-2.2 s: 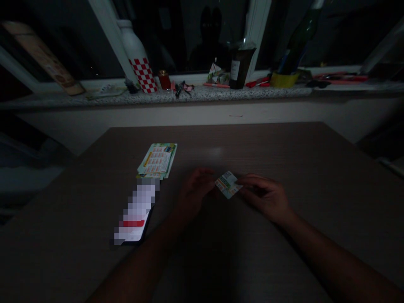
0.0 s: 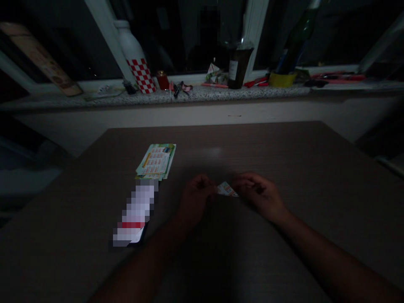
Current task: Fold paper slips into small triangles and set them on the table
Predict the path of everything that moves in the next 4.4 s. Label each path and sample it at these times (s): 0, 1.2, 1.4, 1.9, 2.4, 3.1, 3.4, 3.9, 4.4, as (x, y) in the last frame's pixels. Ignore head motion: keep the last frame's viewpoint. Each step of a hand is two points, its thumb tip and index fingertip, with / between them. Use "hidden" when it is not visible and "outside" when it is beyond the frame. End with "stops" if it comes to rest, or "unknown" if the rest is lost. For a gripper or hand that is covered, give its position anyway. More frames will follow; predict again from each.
small folded printed paper slip: (227, 190) (231, 191) (232, 190) (231, 191) (230, 196) (230, 199) (230, 198) (228, 197) (228, 195)
left hand: (218, 189)/(211, 190) (224, 195)/(226, 195) (226, 195)/(227, 196) (228, 195)/(229, 196) (229, 196)/(230, 198) (227, 193)/(222, 193) (226, 190)/(223, 192) stops
right hand: (239, 187)/(234, 180) (233, 197)/(234, 202) (233, 198)/(235, 202) (232, 199)/(236, 205) (229, 203)/(230, 206) (234, 193)/(232, 195) (233, 194)/(232, 195) (231, 194)/(229, 196) (230, 192)/(230, 192)

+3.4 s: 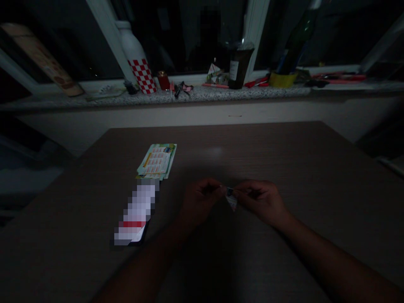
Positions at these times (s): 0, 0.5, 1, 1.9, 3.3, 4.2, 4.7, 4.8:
small folded printed paper slip: (230, 198) (228, 197) (228, 194) (229, 188) (232, 182) stops
left hand: (227, 190)/(223, 192) (224, 187)/(223, 191) (226, 189)/(225, 191) (228, 188)/(228, 195) (232, 190)/(232, 198) (231, 192)/(230, 204) stops
right hand: (233, 194)/(232, 195) (232, 194)/(229, 195) (231, 192)/(230, 192) (233, 187)/(232, 188) (237, 182)/(236, 181) (236, 182)/(235, 183) (234, 185)/(233, 185) (234, 185)/(233, 185)

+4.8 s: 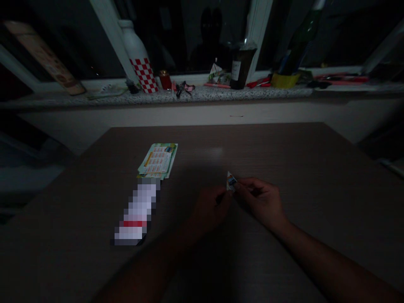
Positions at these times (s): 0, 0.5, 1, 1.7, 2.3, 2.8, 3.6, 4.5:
small folded printed paper slip: (231, 183) (229, 182) (229, 183) (228, 184) (225, 197) (231, 193) (232, 195) (229, 182)
left hand: (232, 192)/(231, 204) (230, 189)/(232, 200) (233, 191)/(231, 201) (230, 192)/(228, 201) (224, 185)/(223, 199) (229, 190)/(227, 195) (226, 193)/(230, 185) (233, 189)/(232, 192)
right hand: (235, 186)/(234, 186) (234, 188)/(232, 188) (234, 187)/(233, 188) (232, 191)/(230, 191) (229, 194)/(227, 196) (230, 193)/(227, 195) (237, 187)/(235, 186) (234, 186)/(233, 188)

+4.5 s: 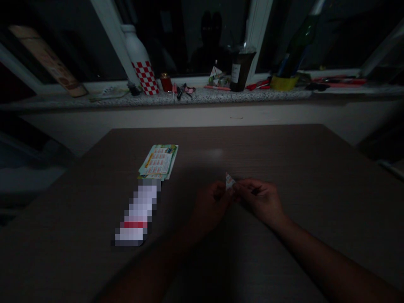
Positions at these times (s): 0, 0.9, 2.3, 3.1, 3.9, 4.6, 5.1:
small folded printed paper slip: (229, 183) (226, 190) (229, 190) (228, 188) (237, 193) (236, 199) (230, 187)
left hand: (233, 190)/(232, 193) (228, 188)/(227, 195) (227, 185)/(228, 183) (227, 190)/(228, 184) (230, 193)/(232, 188) (234, 196)/(236, 194) (225, 185)/(228, 189)
right hand: (234, 186)/(233, 189) (230, 192)/(229, 195) (232, 187)/(228, 184) (234, 189)/(226, 185) (234, 193)/(229, 189) (231, 198)/(229, 189) (232, 197)/(230, 185)

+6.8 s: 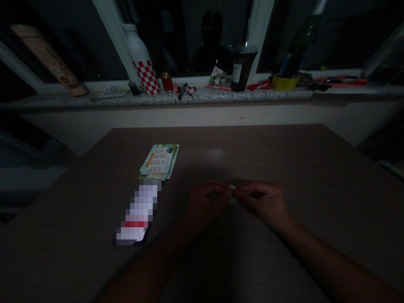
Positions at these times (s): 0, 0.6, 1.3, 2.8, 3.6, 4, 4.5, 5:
small folded printed paper slip: (233, 194) (232, 192) (232, 192) (232, 199) (231, 196) (228, 188) (231, 191) (232, 209)
left hand: (231, 193)/(230, 197) (228, 189)/(230, 190) (228, 188)/(227, 187) (233, 193)/(233, 194) (232, 190)/(232, 191) (226, 183)/(225, 182) (230, 193)/(231, 197) (233, 196)/(232, 208)
right hand: (235, 194)/(235, 196) (233, 199)/(233, 190) (233, 196)/(229, 193) (234, 195)/(232, 197) (235, 192)/(232, 194) (234, 194)/(231, 192) (235, 192)/(233, 194) (234, 199)/(238, 211)

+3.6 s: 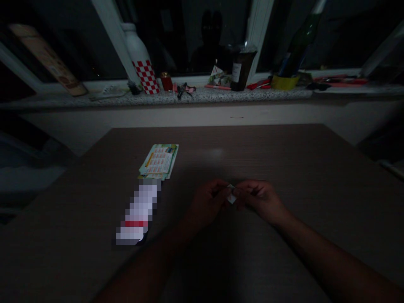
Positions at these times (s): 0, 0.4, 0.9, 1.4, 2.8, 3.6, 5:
small folded printed paper slip: (231, 195) (228, 188) (231, 191) (232, 209) (236, 207) (236, 207) (232, 206)
left hand: (232, 190)/(231, 191) (225, 183)/(225, 182) (230, 192)/(231, 197) (232, 196)/(232, 208) (234, 201)/(232, 207) (233, 197)/(231, 206) (231, 192)/(228, 207)
right hand: (234, 192)/(232, 194) (234, 194)/(231, 191) (235, 192)/(233, 193) (233, 199)/(238, 210) (234, 197)/(237, 203) (236, 193)/(237, 203) (233, 196)/(243, 211)

